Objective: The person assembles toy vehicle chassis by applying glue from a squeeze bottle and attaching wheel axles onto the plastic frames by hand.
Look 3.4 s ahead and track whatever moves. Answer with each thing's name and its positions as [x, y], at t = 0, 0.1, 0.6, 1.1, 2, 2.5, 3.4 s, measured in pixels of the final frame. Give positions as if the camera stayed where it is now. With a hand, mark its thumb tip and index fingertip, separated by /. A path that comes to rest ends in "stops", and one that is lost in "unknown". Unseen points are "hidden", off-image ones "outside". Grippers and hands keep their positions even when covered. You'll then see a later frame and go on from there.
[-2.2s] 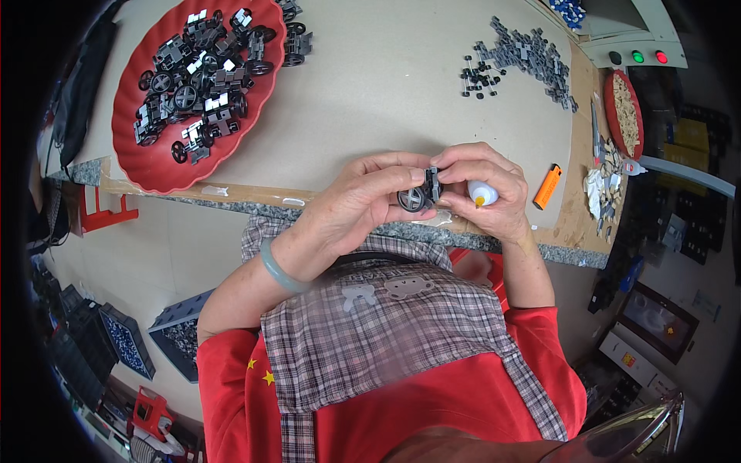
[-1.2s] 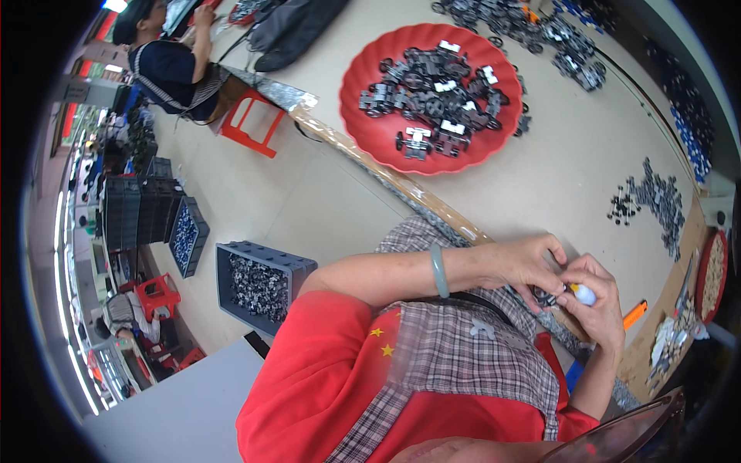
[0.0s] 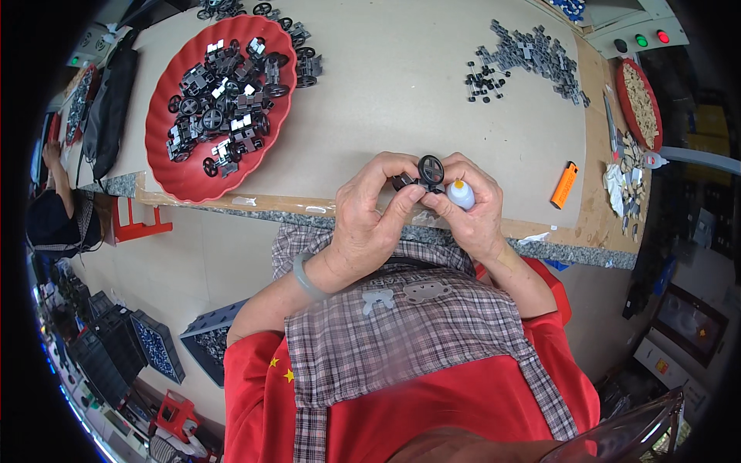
white glue bottle with yellow nozzle: [461, 193] [459, 194] [463, 177] [466, 168] [469, 165] [458, 170] [460, 150]
black and gray toy chassis: [421, 177] [421, 176] [420, 168] [397, 147] hidden hidden hidden
black and gray toy chassis: [307, 68] [307, 68] [307, 68] [307, 68] [307, 68] [347, 94] [418, 149]
left hand: [420, 188]/[413, 172] [419, 186]/[412, 172] [415, 187]/[411, 163] [384, 151]/[393, 138] [226, 105]/[216, 67] [297, 81]/[328, 47] [417, 179]/[409, 150]
right hand: [420, 198]/[432, 187] [420, 195]/[432, 186] [428, 185]/[430, 179] [433, 172]/[428, 157] [440, 168]/[434, 159] [428, 178]/[424, 167] [434, 150]/[425, 133]

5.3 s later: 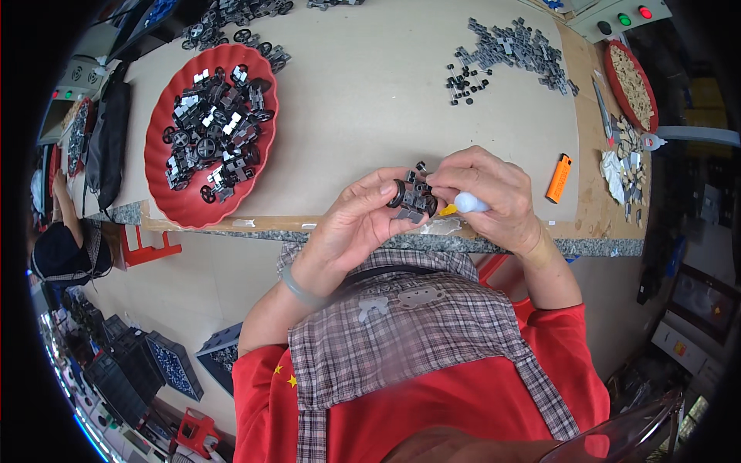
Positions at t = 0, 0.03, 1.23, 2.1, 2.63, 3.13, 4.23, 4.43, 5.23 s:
white glue bottle with yellow nozzle: [467, 204] [465, 204] [469, 188] [461, 209] [450, 227] [443, 227] [465, 176] [469, 167] [460, 177]
small axle with black wheels: [423, 169] [423, 168] hidden [418, 190] [417, 194] hidden [413, 180] [422, 174] [413, 185]
left hand: [387, 177]/[414, 172] [388, 178]/[414, 173] [396, 187]/[419, 177] [406, 196]/[410, 179] [409, 200]/[412, 186] [406, 200]/[409, 185] [407, 190]/[408, 165] [401, 185]/[405, 160] [392, 188]/[404, 184]
right hand: [445, 195]/[435, 173] [445, 196]/[434, 174] [435, 202]/[430, 183] [429, 197]/[434, 181] [430, 205]/[434, 190] [423, 202]/[430, 189] [429, 182]/[423, 170] [432, 179]/[428, 165] [424, 188]/[422, 165]

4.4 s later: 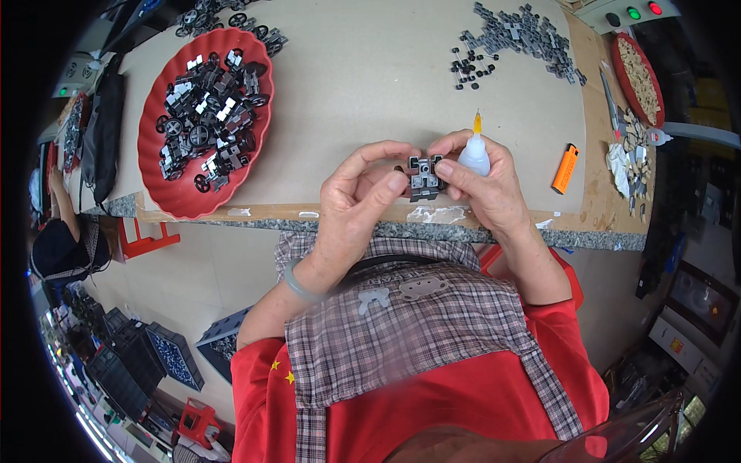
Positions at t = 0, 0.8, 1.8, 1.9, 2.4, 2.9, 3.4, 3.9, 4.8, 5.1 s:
white glue bottle with yellow nozzle: [475, 154] [465, 165] [486, 168] [485, 170] [477, 171] [483, 169] [479, 172] [479, 178] [491, 177] [490, 180]
black and gray toy chassis: [423, 179] [414, 191] [403, 183] [404, 183] [404, 184] [404, 181] [403, 180] stops
small axle with black wheels: [425, 161] [416, 172] [405, 167] [405, 167] [405, 166] [404, 163] stops
left hand: [403, 172]/[407, 145] [394, 175]/[407, 170] [382, 165]/[415, 154] unknown
right hand: [436, 166]/[431, 151] [428, 176]/[425, 151] [486, 172]/[500, 117] [482, 179]/[498, 119] [465, 181]/[488, 123] [471, 182]/[494, 122] [464, 183]/[493, 126] [472, 190]/[495, 131] [481, 189]/[504, 134] [477, 191]/[504, 138]

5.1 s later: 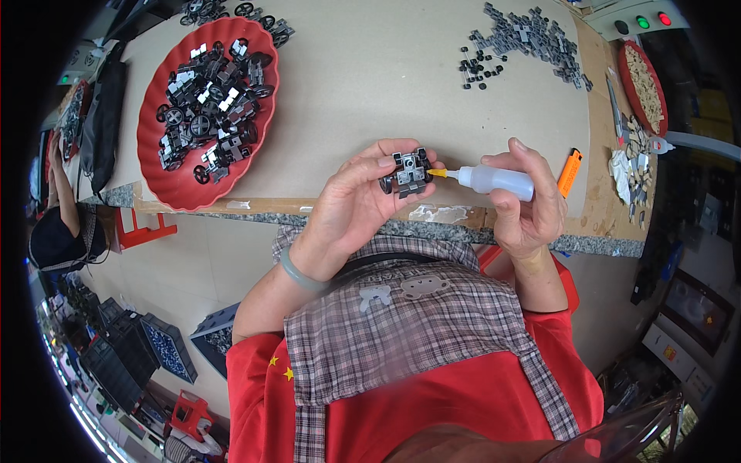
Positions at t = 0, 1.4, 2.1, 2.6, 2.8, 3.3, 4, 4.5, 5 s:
white glue bottle with yellow nozzle: [494, 182] [556, 61] [534, 121] [478, 175] [471, 178] [469, 178] [470, 181] [475, 180] [471, 186]
black and gray toy chassis: [409, 172] [407, 173] [414, 176] [414, 164] [412, 161] [415, 158] [420, 161] stops
small gray plastic plate: hidden hidden [495, 115] [431, 158] [425, 158] [423, 155] [426, 160] stops
left hand: [387, 156]/[419, 144] [387, 163]/[414, 148] [396, 163]/[428, 141] [406, 171]/[416, 132] [411, 173]/[413, 128] [416, 172]/[415, 127] [421, 183]/[421, 135] stops
right hand: [480, 192]/[509, 139] [543, 62]/[552, 51] [509, 125]/[504, 104] [436, 177]/[442, 153] [428, 175]/[433, 153] [425, 173]/[432, 150] [428, 179]/[434, 158] stops

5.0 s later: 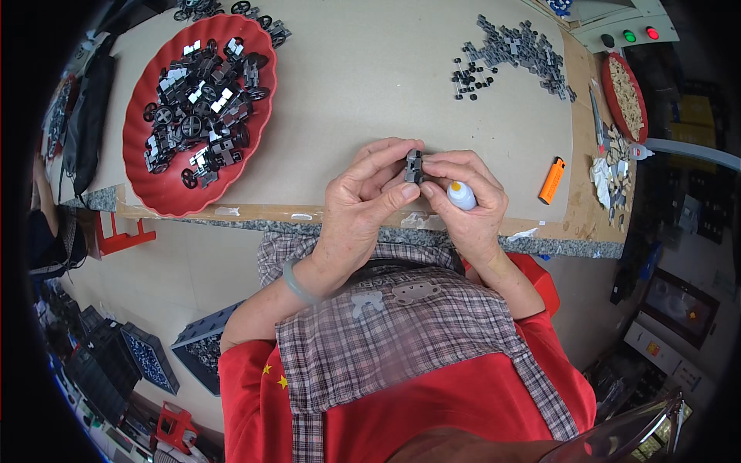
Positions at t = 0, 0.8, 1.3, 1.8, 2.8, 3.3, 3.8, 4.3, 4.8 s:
white glue bottle with yellow nozzle: [461, 194] [450, 189] [462, 175] [463, 193] [461, 172] [483, 158] [457, 168] [435, 186] [437, 174]
black and gray toy chassis: [413, 170] [415, 209] [422, 175] [418, 178] [418, 163] [278, 109] hidden hidden hidden
left hand: [415, 192]/[415, 145] [416, 194]/[422, 170] [422, 194]/[416, 161] [419, 196]/[418, 172] [416, 187]/[404, 168] [274, 134]/[261, 106] [293, 40]/[297, 4] outside [351, 19]/outside
right hand: [422, 186]/[427, 166] [425, 213]/[420, 186] [433, 192]/[433, 172] [424, 201]/[430, 181] [433, 173]/[428, 161] [453, 154]/[450, 143] [429, 167]/[431, 153] [413, 182]/[416, 171] [413, 171]/[420, 159]

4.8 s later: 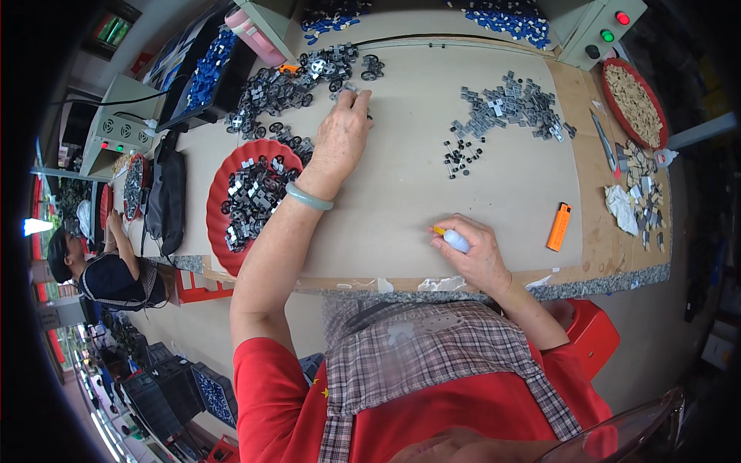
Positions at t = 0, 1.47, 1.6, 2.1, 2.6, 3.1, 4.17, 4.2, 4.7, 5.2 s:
white glue bottle with yellow nozzle: [454, 240] [438, 266] [438, 267] [441, 248] [440, 246] [470, 174] [445, 242] [442, 244] [446, 254] [451, 241]
black and gray toy chassis: [351, 97] [416, 225] [417, 229] [414, 242] [413, 242] [414, 237] [412, 251] [412, 253] [415, 259] [421, 261]
left hand: [369, 122]/[368, 91] [398, 221]/[420, 204] [396, 222]/[421, 213] [404, 232]/[421, 225] [404, 237]/[425, 220] [400, 229]/[422, 218] [394, 234]/[424, 233] [395, 235]/[425, 235] [406, 241]/[434, 236] [408, 242]/[437, 242]
right hand: [434, 241]/[440, 230] [429, 246]/[428, 238] [429, 251]/[426, 242] [429, 248]/[425, 234] [427, 249]/[423, 233] [462, 177]/[471, 167] [431, 244]/[421, 228] [431, 247]/[420, 230] [430, 258]/[423, 238] [425, 253]/[428, 241]

